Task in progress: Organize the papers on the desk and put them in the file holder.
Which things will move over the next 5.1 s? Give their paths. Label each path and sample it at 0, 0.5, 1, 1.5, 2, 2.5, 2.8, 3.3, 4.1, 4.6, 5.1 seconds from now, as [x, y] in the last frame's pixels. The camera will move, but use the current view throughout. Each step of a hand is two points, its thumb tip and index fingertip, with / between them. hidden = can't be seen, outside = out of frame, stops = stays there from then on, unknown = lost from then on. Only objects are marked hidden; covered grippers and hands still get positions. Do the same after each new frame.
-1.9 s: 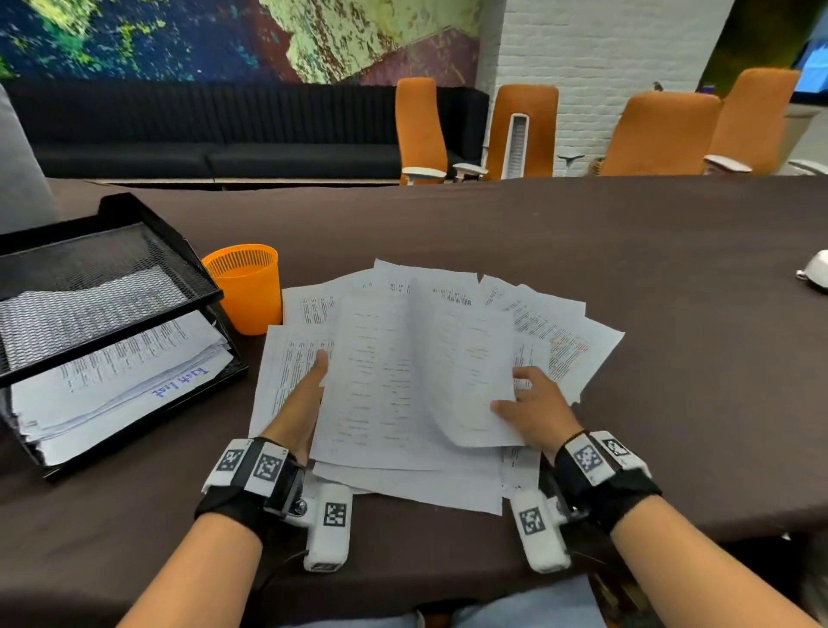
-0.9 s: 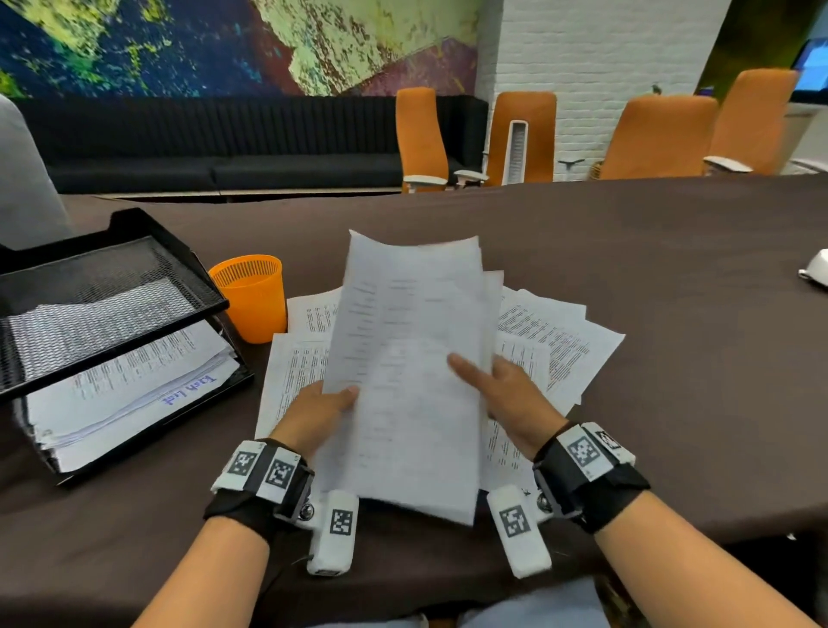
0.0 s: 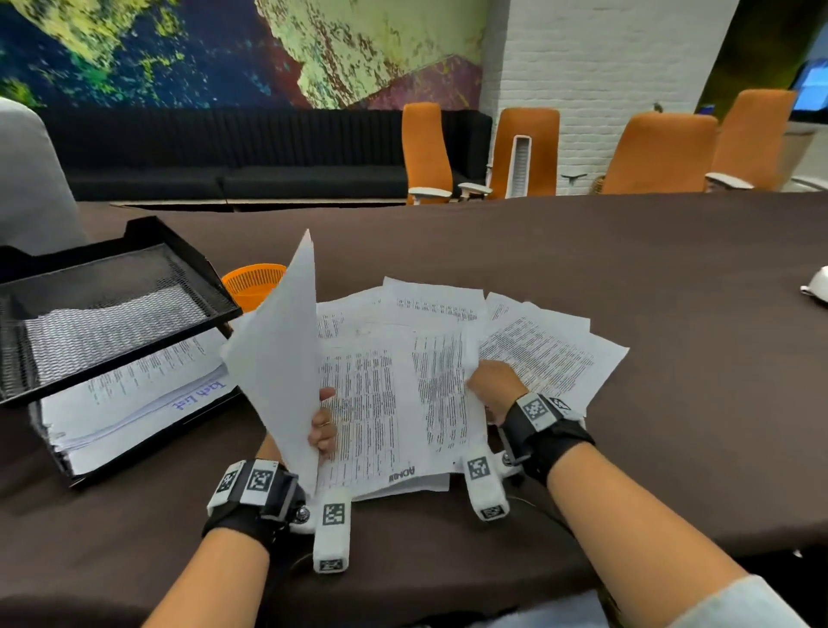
stack of papers with printed lists: [282, 356] [329, 335] [359, 382] [400, 353] [401, 364] [467, 334] [441, 397] [429, 405] [444, 357] [454, 359] [429, 351]
left hand: [313, 395]/[351, 389] [319, 378]/[324, 377] [331, 390]/[318, 392] [341, 389]/[341, 390] [345, 394]/[339, 386] [357, 356]/[318, 355] [325, 385]/[336, 398] [332, 354]/[371, 372] [394, 346]/[385, 317] [400, 359]/[391, 322] [399, 356]/[399, 336]
right hand: [475, 382]/[466, 386] [418, 404]/[430, 388] [398, 388]/[408, 383] [449, 367]/[452, 374] [445, 376]/[447, 372] [519, 363]/[510, 353] [491, 409]/[481, 399] [473, 407]/[463, 392] [494, 357]/[489, 325] [514, 323]/[508, 294] [449, 296]/[447, 190]

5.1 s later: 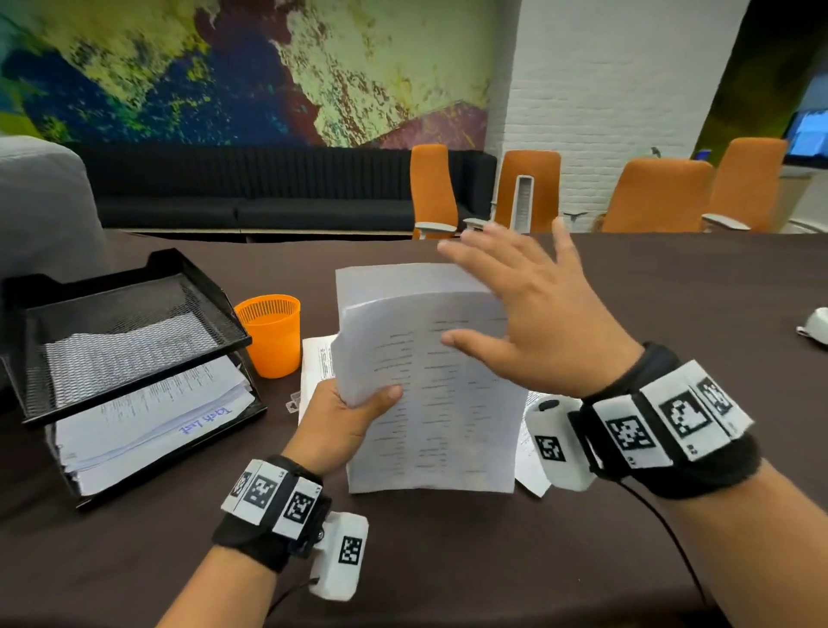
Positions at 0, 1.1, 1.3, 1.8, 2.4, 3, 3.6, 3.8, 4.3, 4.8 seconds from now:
stack of papers with printed lists: [427, 382] [446, 381] [441, 377] [387, 415] [250, 436] [156, 405] stops
stack of papers with dense printed tables: [530, 460] [530, 460] [530, 460] [530, 460] [530, 460] [530, 460] [409, 383] [430, 380] [441, 376] [362, 379]
left hand: [397, 386]/[399, 367] [407, 385]/[402, 343] [383, 356]/[393, 342] [311, 395]/[316, 386] [115, 443]/[158, 431] [166, 445]/[189, 453] [324, 399]/[318, 403] [387, 385]/[352, 373] [379, 381]/[377, 387] [296, 411]/[292, 419]
right hand: [444, 332]/[444, 237] [493, 386]/[492, 358] [487, 397]/[482, 383] [455, 429]/[447, 414] [303, 459]/[294, 448] [303, 393]/[303, 398] [438, 402]/[462, 382] [465, 444]/[479, 384] [437, 424]/[410, 409] [430, 365]/[437, 378]

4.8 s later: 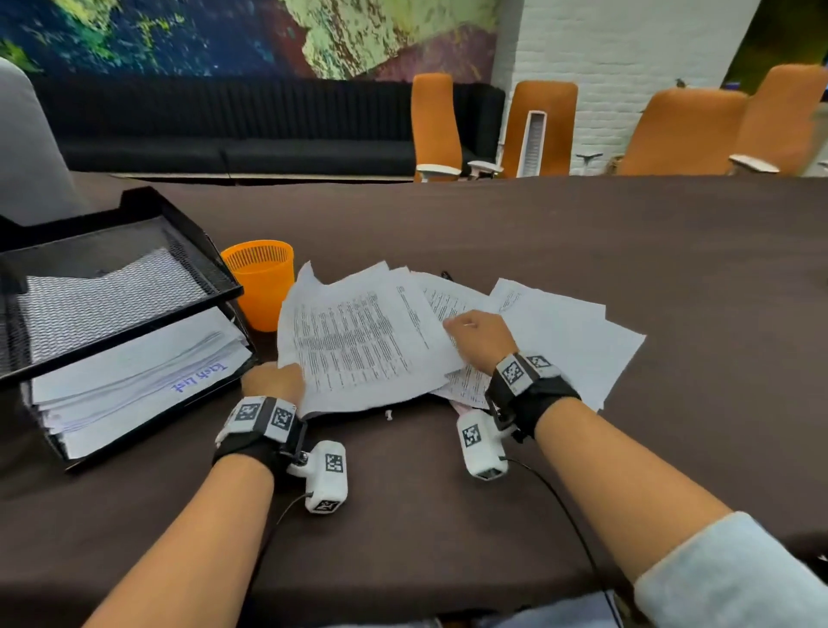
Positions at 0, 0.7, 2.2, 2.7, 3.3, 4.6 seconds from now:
stack of papers with dense printed tables: [375, 339] [379, 338] [565, 354] [545, 322] [422, 311] [523, 249]
left hand: [296, 369]/[293, 377] [335, 371]/[331, 373] [513, 307]/[490, 305] [482, 312]/[462, 317] [375, 327]/[360, 338] [452, 325]/[463, 301]
right hand: [443, 320]/[449, 333] [434, 364]/[428, 356] [610, 363]/[627, 364] [610, 355]/[609, 358] [523, 337]/[526, 340] [586, 306]/[588, 283]

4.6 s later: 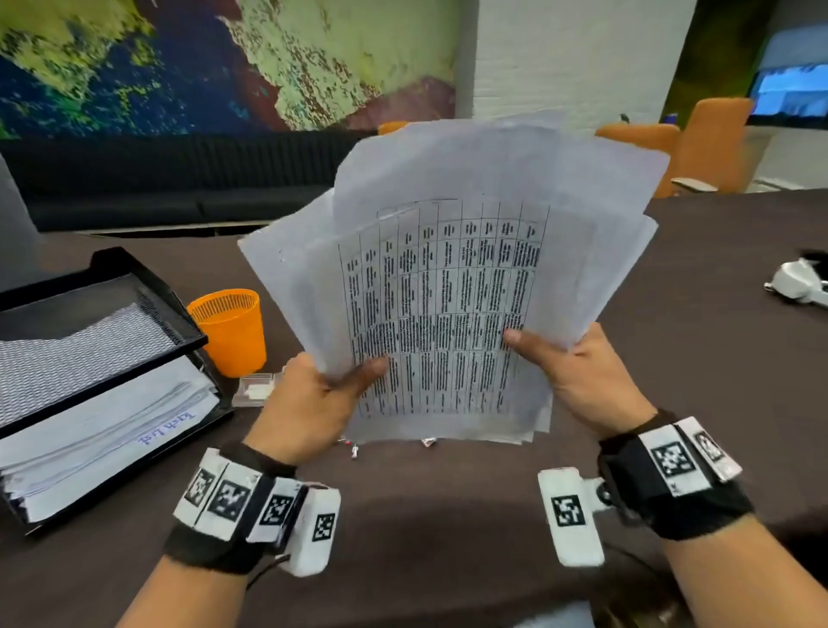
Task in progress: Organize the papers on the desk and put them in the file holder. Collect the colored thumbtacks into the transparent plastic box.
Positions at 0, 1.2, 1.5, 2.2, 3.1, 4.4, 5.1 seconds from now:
stack of papers with dense printed tables: [446, 285] [432, 372] [432, 334] [366, 385] [172, 440] [104, 428] [104, 428]
transparent plastic box: [256, 390] [256, 390] [256, 390] [256, 390] [256, 390] [256, 390] [279, 383]
left hand: [388, 356]/[394, 335] [383, 390]/[391, 359] [385, 367]/[389, 334] [293, 369]/[300, 363] [28, 469]/[86, 457] [290, 404]/[300, 406] [293, 393]/[276, 391]
right hand: [509, 330]/[505, 310] [479, 386]/[465, 354] [488, 358]/[477, 339] [436, 400]/[440, 395] [218, 482]/[205, 466] [357, 382]/[353, 386] [391, 387]/[386, 391]

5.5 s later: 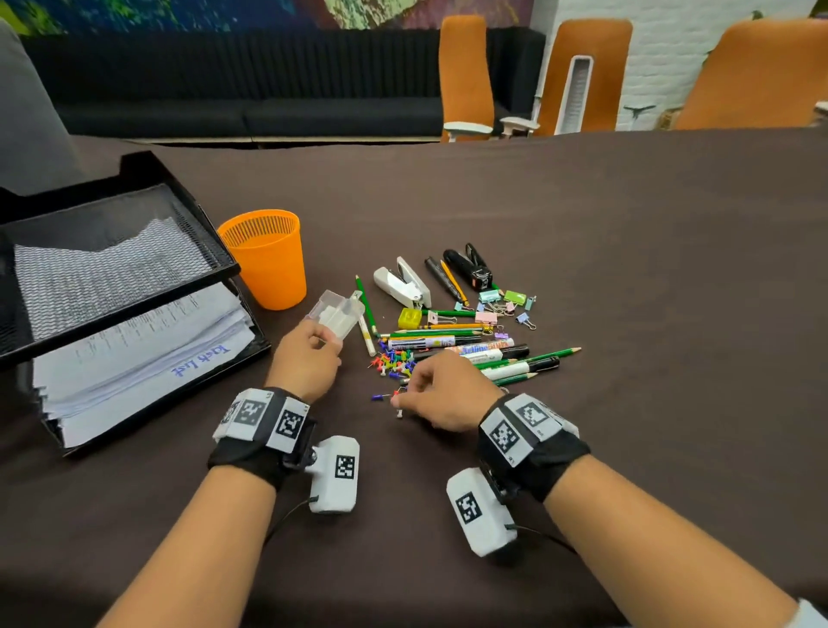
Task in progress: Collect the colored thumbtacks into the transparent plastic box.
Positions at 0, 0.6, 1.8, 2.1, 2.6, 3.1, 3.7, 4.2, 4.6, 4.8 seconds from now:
transparent plastic box: [335, 315] [327, 336] [366, 283] [362, 294] [358, 309] [342, 396] [306, 391] stops
blue thumbtack: hidden hidden [409, 381] [401, 381] hidden hidden [340, 424] [341, 429] [335, 424] [335, 425]
red thumbtack: [392, 396] [392, 396] [392, 396] [392, 396] [392, 396] [392, 397] [392, 399] [352, 399] [328, 406] [328, 410]
left hand: [336, 339]/[339, 341] [349, 385]/[342, 385] [371, 329]/[362, 299] [373, 336]/[358, 296] [371, 356]/[358, 313] [367, 462]/[350, 400] [340, 443]/[320, 393] [342, 452]/[325, 395] [337, 444]/[322, 390] [339, 443]/[324, 389]
right hand: [391, 397]/[411, 402] [408, 411]/[415, 414] [409, 344]/[413, 346] [401, 383]/[411, 383] [404, 389]/[411, 392] [364, 404]/[376, 411] [387, 399]/[381, 393] [344, 406]/[346, 405] [422, 374]/[421, 378] [408, 372]/[426, 388]

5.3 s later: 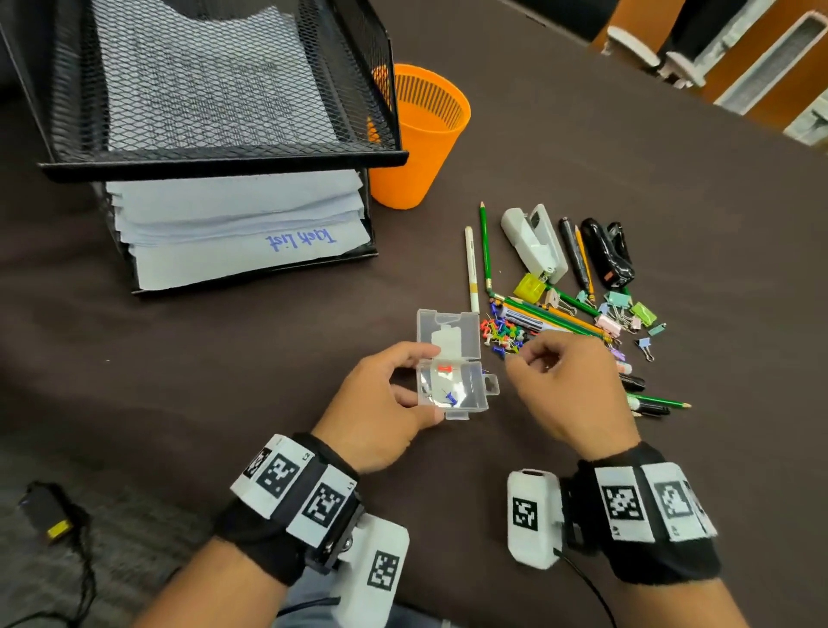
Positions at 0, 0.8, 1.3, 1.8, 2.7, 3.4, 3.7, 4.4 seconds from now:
transparent plastic box: [452, 363] [431, 351] [442, 351] [435, 346] stops
blue thumbtack: [452, 399] [446, 384] [456, 387] [451, 378] [451, 383] hidden hidden hidden
red thumbtack: [445, 369] [434, 357] [444, 357] [438, 353] stops
left hand: [446, 415]/[448, 348] [433, 402]/[430, 340] [443, 403]/[437, 339] [439, 397]/[429, 337] stops
right hand: [513, 357]/[517, 374] [471, 367]/[462, 361] [484, 334]/[484, 325] [488, 337]/[487, 333] [507, 340]/[505, 339] [480, 332]/[476, 334] [490, 351]/[479, 350] [472, 313]/[461, 313]

